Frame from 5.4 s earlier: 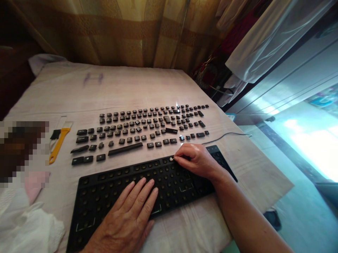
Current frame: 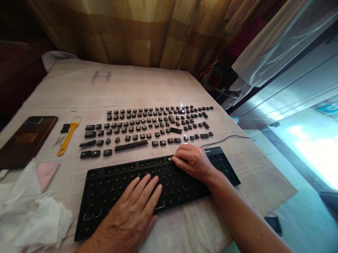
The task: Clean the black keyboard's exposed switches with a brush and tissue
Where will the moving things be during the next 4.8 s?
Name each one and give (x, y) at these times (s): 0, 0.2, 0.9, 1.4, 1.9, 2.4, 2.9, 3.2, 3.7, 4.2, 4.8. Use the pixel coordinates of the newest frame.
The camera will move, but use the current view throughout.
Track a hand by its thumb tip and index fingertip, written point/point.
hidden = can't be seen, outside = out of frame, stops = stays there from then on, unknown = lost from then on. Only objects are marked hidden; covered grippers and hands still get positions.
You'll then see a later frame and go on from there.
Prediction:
black keyboard without keycaps: (162, 185) (162, 185) (162, 185) (162, 185) (163, 185) (181, 183) (181, 185) stops
small white-tipped cleaning swab: (171, 159) (171, 159) (171, 158) (171, 158) (174, 155) (184, 155) (181, 158) stops
left hand: (151, 209)/(162, 188) (151, 210)/(163, 188) (151, 209)/(162, 189) (149, 208)/(162, 188) (151, 208)/(163, 188) (174, 208)/(180, 187) (171, 213)/(178, 188) stops
right hand: (172, 156)/(176, 163) (171, 155)/(176, 163) (172, 158)/(171, 158) (171, 156)/(172, 160) (176, 150)/(176, 155) (187, 151)/(186, 155) (184, 156)/(183, 159) (183, 157)/(182, 160) (183, 158)/(182, 162) (181, 157)/(183, 163) (182, 160)/(179, 157)

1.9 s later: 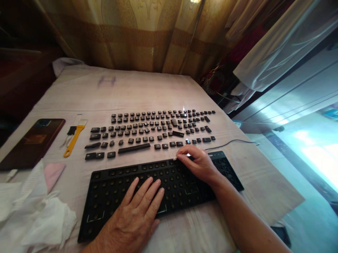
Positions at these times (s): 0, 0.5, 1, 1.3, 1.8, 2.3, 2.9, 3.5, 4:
black keyboard without keycaps: (165, 189) (183, 187) stops
small white-tipped cleaning swab: (176, 158) (187, 158) (184, 162) (183, 163) stops
left hand: (153, 211)/(165, 192) (176, 213)/(183, 192) (173, 217)/(180, 192) stops
right hand: (179, 154)/(178, 158) (189, 154)/(189, 158) (186, 159)/(185, 163) (186, 161)/(185, 163) (185, 161)/(185, 165) (183, 161)/(185, 166) (185, 163)/(181, 161) (185, 162)/(185, 166) (184, 162)/(185, 166)

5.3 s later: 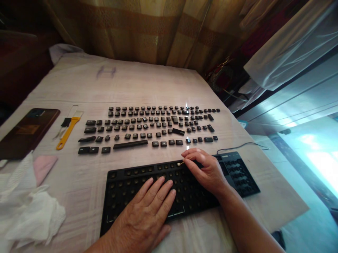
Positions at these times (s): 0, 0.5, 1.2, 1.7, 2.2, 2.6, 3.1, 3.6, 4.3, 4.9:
small white-tipped cleaning swab: (181, 163) (180, 163) (180, 164) (179, 164) (180, 164) (180, 164) (180, 164) (179, 163) (181, 163) (190, 160)

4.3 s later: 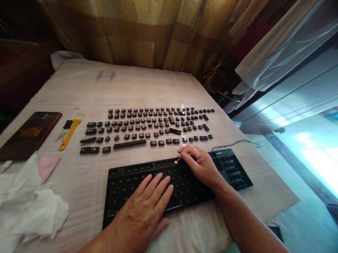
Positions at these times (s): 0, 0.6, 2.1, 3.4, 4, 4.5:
black keyboard without keycaps: (176, 186) (180, 186) (189, 193) stops
small white-tipped cleaning swab: (177, 160) (185, 157) (163, 197) (151, 210) (146, 212) (143, 213)
left hand: (165, 215)/(173, 190) (169, 210)/(172, 188) (165, 204)/(154, 191) (151, 225)/(146, 204) (148, 230)/(142, 201) (142, 231)/(140, 203)
right hand: (182, 154)/(181, 160) (186, 151)/(185, 156) (178, 200)/(169, 195) (161, 209)/(157, 202) (153, 219)/(151, 203) (155, 222)/(152, 206)

